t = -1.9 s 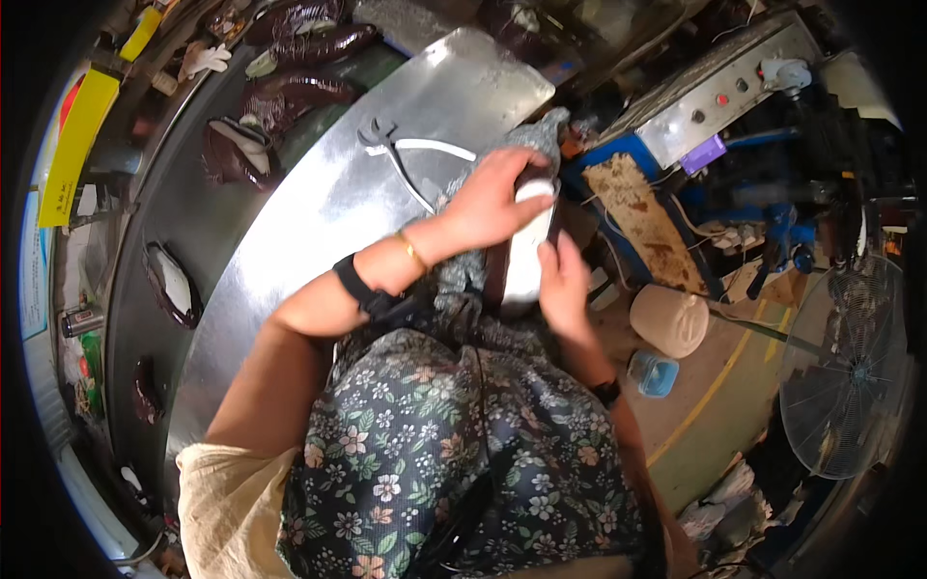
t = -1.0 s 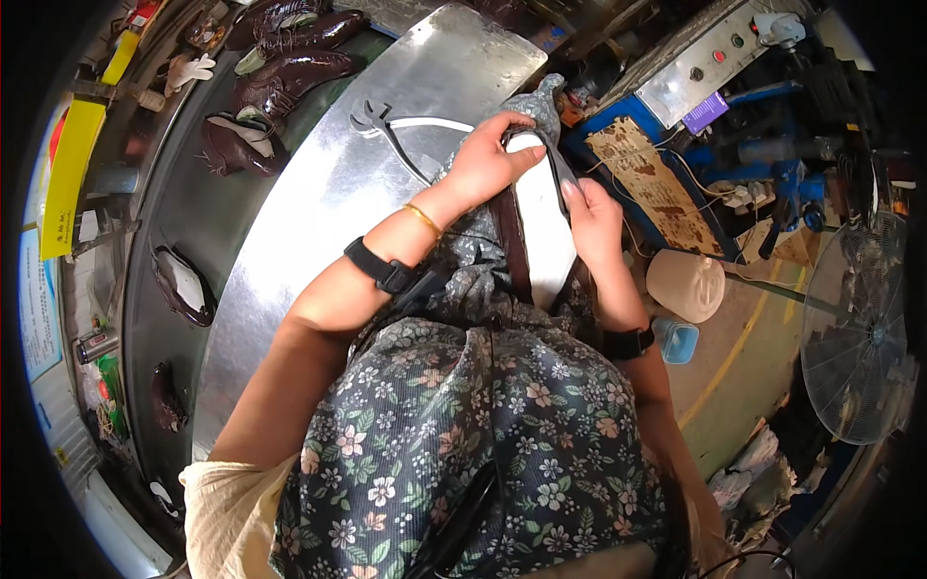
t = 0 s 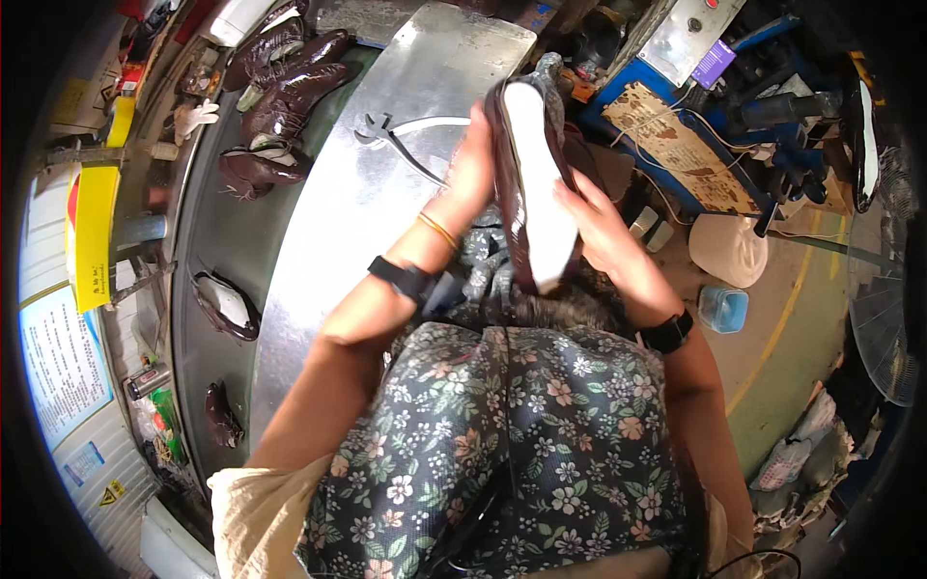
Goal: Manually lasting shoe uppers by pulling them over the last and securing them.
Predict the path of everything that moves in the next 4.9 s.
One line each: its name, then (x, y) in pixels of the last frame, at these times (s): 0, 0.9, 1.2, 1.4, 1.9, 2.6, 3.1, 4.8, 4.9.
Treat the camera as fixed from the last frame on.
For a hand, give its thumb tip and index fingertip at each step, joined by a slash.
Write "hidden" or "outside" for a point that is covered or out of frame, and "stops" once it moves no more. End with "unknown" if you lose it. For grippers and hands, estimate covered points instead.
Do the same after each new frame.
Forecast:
metal lasting pliers: (404, 138) (404, 138) (404, 138) (404, 138) (613, 135) (622, 262) (674, 262) (385, 136) (385, 136)
glossy brown shoe on a last: (533, 185) (519, 248) (540, 259) (543, 266) (540, 262) (552, 265) (546, 269) (524, 193) (524, 196)
left hand: (466, 95)/(488, 86) (489, 167)/(512, 159) (556, 259)/(555, 237) (561, 260)/(557, 236) (555, 255)/(557, 230) (585, 253)/(597, 228) (602, 263)/(579, 225) (475, 72)/(503, 85) (487, 86)/(484, 104)
right hand: (553, 191)/(541, 170) (563, 245)/(543, 204) (557, 202)/(558, 194) (423, 159)/(442, 126) (604, 178)/(612, 191) (619, 284)/(628, 276) (640, 301)/(646, 301) (506, 71)/(494, 80) (506, 80)/(514, 85)

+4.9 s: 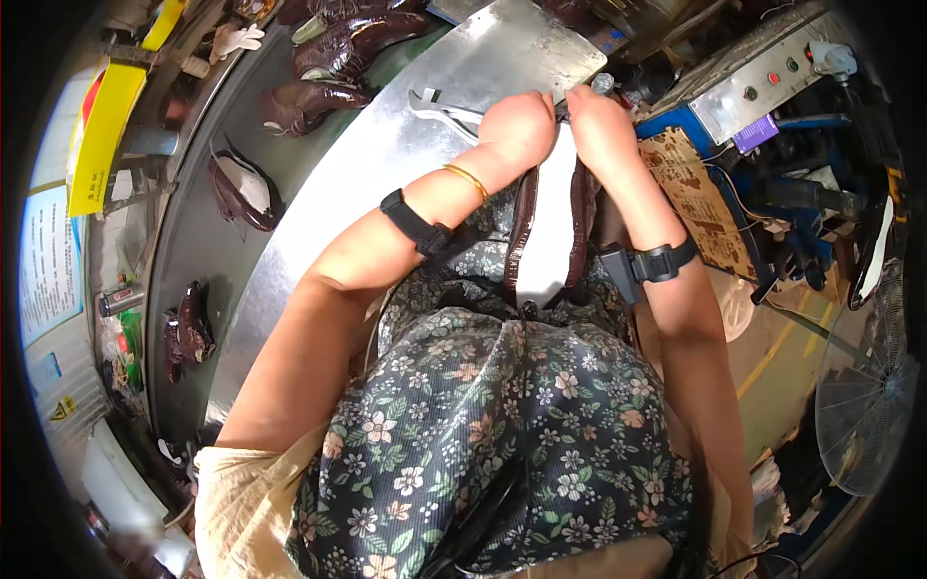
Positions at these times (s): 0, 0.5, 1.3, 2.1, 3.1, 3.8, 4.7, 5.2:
metal lasting pliers: (446, 114) (446, 114) (446, 114) (446, 114) (716, 172) (676, 258) (738, 259) (666, 242)
glossy brown shoe on a last: (550, 210) (563, 207) (443, 124) stops
glossy brown shoe on a last: (872, 249) (872, 249) (865, 217) (611, 269) (583, 223) (592, 244) (573, 243) (572, 236)
left hand: (549, 98)/(539, 113) (553, 248)/(523, 198) (515, 231)/(524, 204) (592, 282)/(620, 206) (591, 236)/(591, 171) (634, 240)/(645, 196) (641, 232)/(641, 206) (624, 235)/(643, 197)
right hand: (569, 97)/(573, 103) (628, 89)/(576, 101) (840, 218)/(870, 211) (670, 267)/(640, 244) (696, 193)/(685, 216) (656, 293)/(645, 288) (690, 289)/(670, 298) (651, 257)/(633, 274)

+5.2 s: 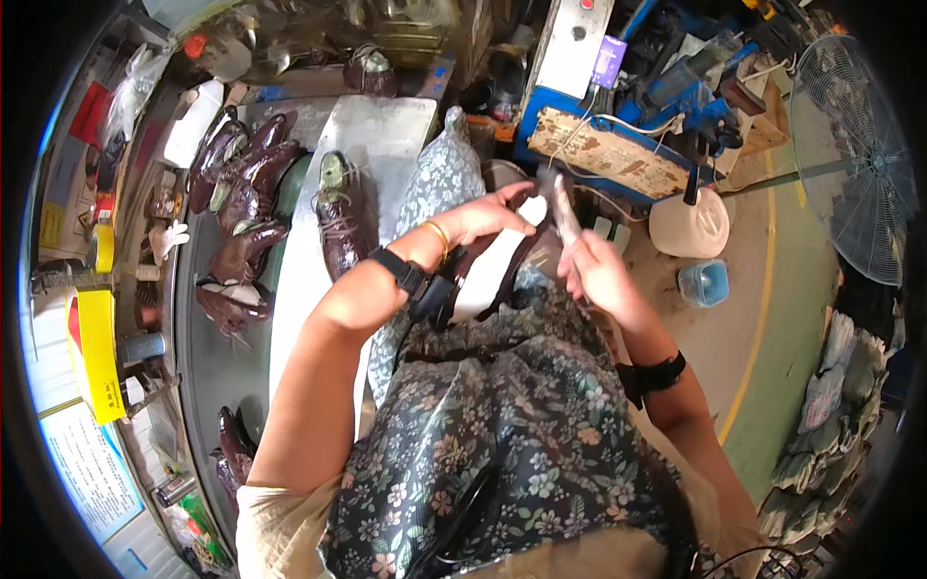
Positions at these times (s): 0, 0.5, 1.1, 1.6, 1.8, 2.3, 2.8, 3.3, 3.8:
metal lasting pliers: (565, 214) (426, 131) (374, 185) stops
glossy brown shoe on a last: (342, 214) (342, 214) (342, 214) (333, 217) (305, 220) (687, 20) (754, 36) (745, 24) (748, 45)
glossy brown shoe on a last: (495, 261) (442, 251) (539, 286) (388, 63) (355, 57) stops
glossy brown shoe on a last: (246, 252) (246, 252) (246, 252) (246, 252) (246, 252) (246, 252) (246, 252) (250, 251) (268, 291)
left hand: (534, 232)/(537, 189) (444, 258)/(396, 184) (393, 236)/(348, 189) (342, 223)/(306, 204) (295, 212)/(287, 206) (354, 257)/(351, 244) (329, 255)/(326, 245) (277, 218)/(274, 222) (266, 309)/(280, 293)
right hand: (563, 235)/(561, 259) (430, 163)/(447, 159) (609, 250)/(573, 235) (365, 86)/(390, 53) (323, 104)/(335, 69) (698, 103)/(715, 43) (753, 75)/(762, 40) (734, 60)/(748, 33) (587, 37)/(580, 16)

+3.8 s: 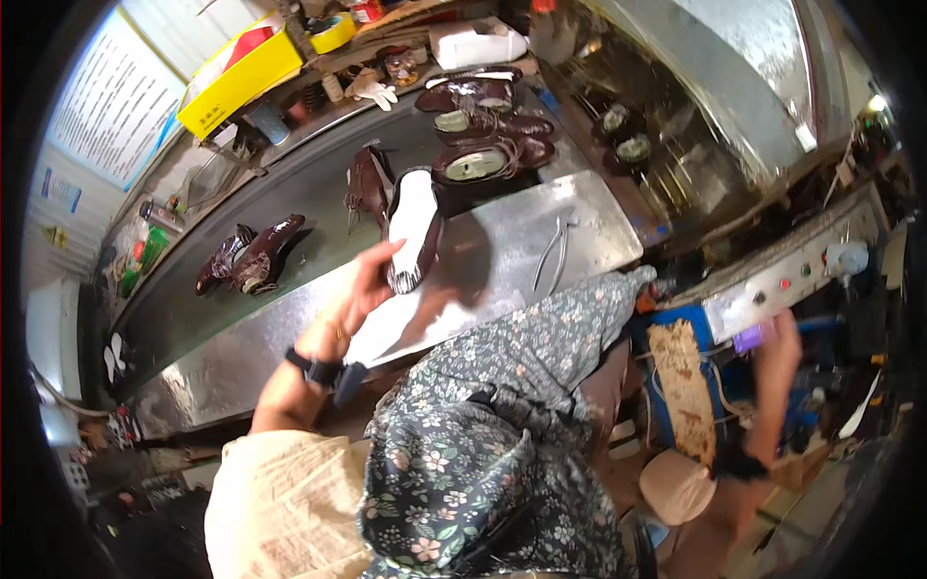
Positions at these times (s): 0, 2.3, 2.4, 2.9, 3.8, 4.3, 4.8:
glossy brown shoe on a last: (414, 229) (560, 207) stops
glossy brown shoe on a last: (492, 159) (542, 365) (545, 366) (539, 338) (561, 369) (556, 377) (571, 366)
left hand: (402, 240)/(421, 241) (582, 326)/(592, 300) (586, 323)/(594, 298) (565, 285)/(549, 298) (600, 319)/(597, 296) (609, 317)/(605, 298) (596, 298)/(595, 285)
right hand: (768, 323)/(777, 305) (578, 339)/(586, 346) (587, 334)/(601, 337) (557, 348)/(575, 332) (609, 337)/(580, 346) (595, 333)/(594, 355) (589, 409)/(606, 376)

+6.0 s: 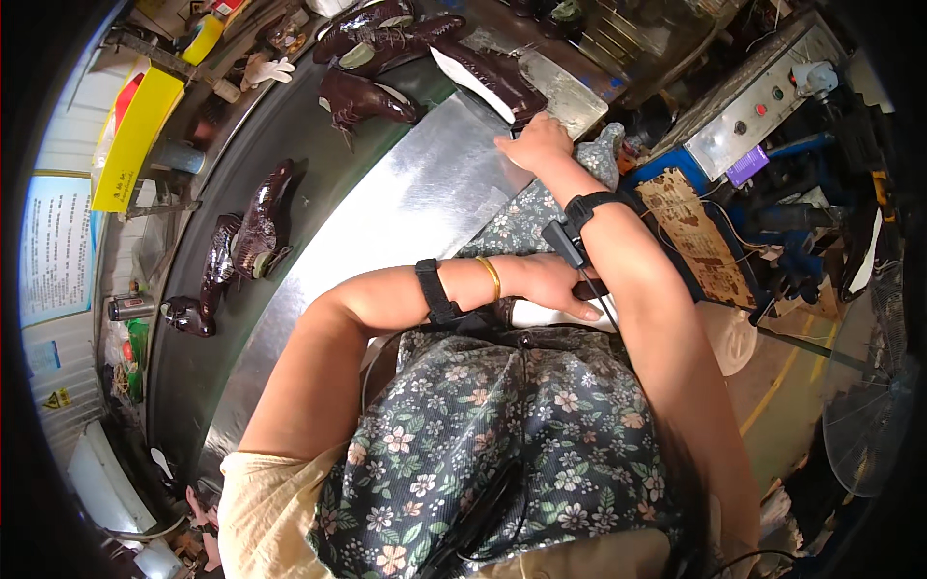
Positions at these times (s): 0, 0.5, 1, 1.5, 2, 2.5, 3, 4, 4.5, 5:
metal lasting pliers: (516, 132) (634, 192) (656, 321) (638, 309) (637, 327) (654, 315) (594, 123) (527, 142) stops
glossy brown shoe on a last: (857, 253) (857, 253) (857, 253) (857, 253) (857, 253) (857, 253) (857, 253) (834, 226) (538, 320) (583, 52)
glossy brown shoe on a last: (558, 310) (581, 303) (597, 309) (598, 306) (608, 311) (595, 306) (473, 191) (352, 188) (352, 188) (380, 215)
left hand: (593, 322)/(590, 283) (594, 312)/(595, 272) (614, 312)/(615, 291) (605, 309)/(613, 284) (635, 304)/(620, 304) (621, 317)/(614, 300) (492, 211)/(477, 173) (568, 239)/(576, 216) (515, 253)/(508, 207) (409, 185)/(417, 200)
right hand: (517, 147)/(545, 122) (633, 203)/(629, 207) (657, 357)/(643, 351) (647, 342)/(644, 349) (639, 349)/(648, 345) (645, 338)/(647, 349) (575, 142)/(571, 143) (798, 257)/(840, 246) (615, 310)/(595, 284) (554, 65)/(566, 53)

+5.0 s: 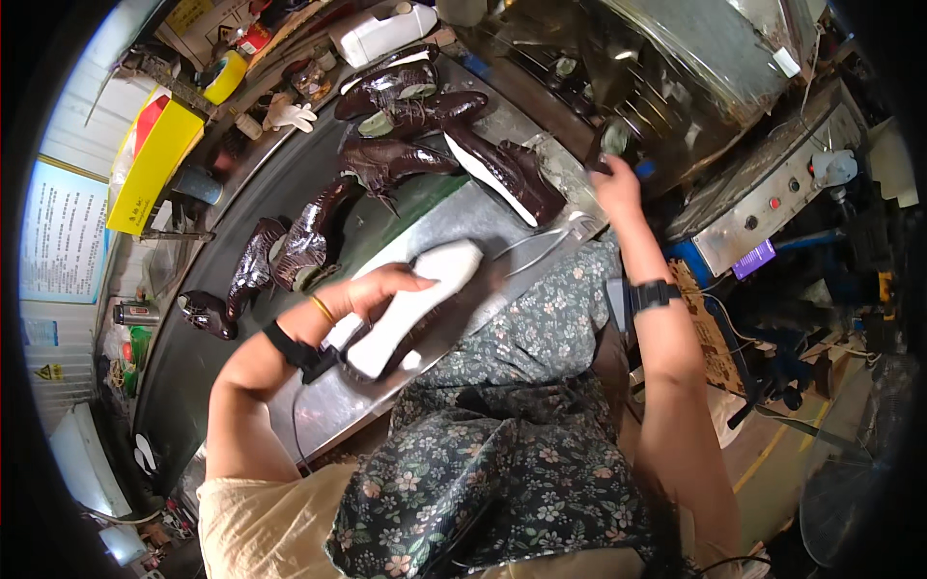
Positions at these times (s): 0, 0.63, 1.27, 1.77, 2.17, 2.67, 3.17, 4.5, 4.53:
glossy brown shoe on a last: (611, 148) (612, 132) (613, 117) (613, 117) (613, 117) (613, 117) (613, 117) hidden hidden
glossy brown shoe on a last: (503, 174) (503, 174) (503, 174) (503, 174) (514, 159) (573, 184) (582, 343) (575, 340) (574, 339)
glossy brown shoe on a last: (414, 308) (742, 340) (855, 327) (853, 316) (859, 332) (859, 332) (859, 332) hidden hidden
left hand: (443, 282)/(444, 288) (516, 331)/(528, 316) (515, 310)/(519, 300) (530, 153)/(483, 166) (491, 135)/(465, 141) (559, 182)/(559, 150) (593, 326)/(590, 253) (597, 306)/(600, 273) (597, 305)/(601, 272)
right hand: (585, 165)/(596, 151) (714, 400)/(750, 352) (826, 335)/(847, 318) (831, 322)/(855, 310) (761, 288)/(770, 270) (648, 280)/(647, 268) (599, 309)/(611, 294) (609, 316)/(576, 318) (609, 316)/(576, 319)

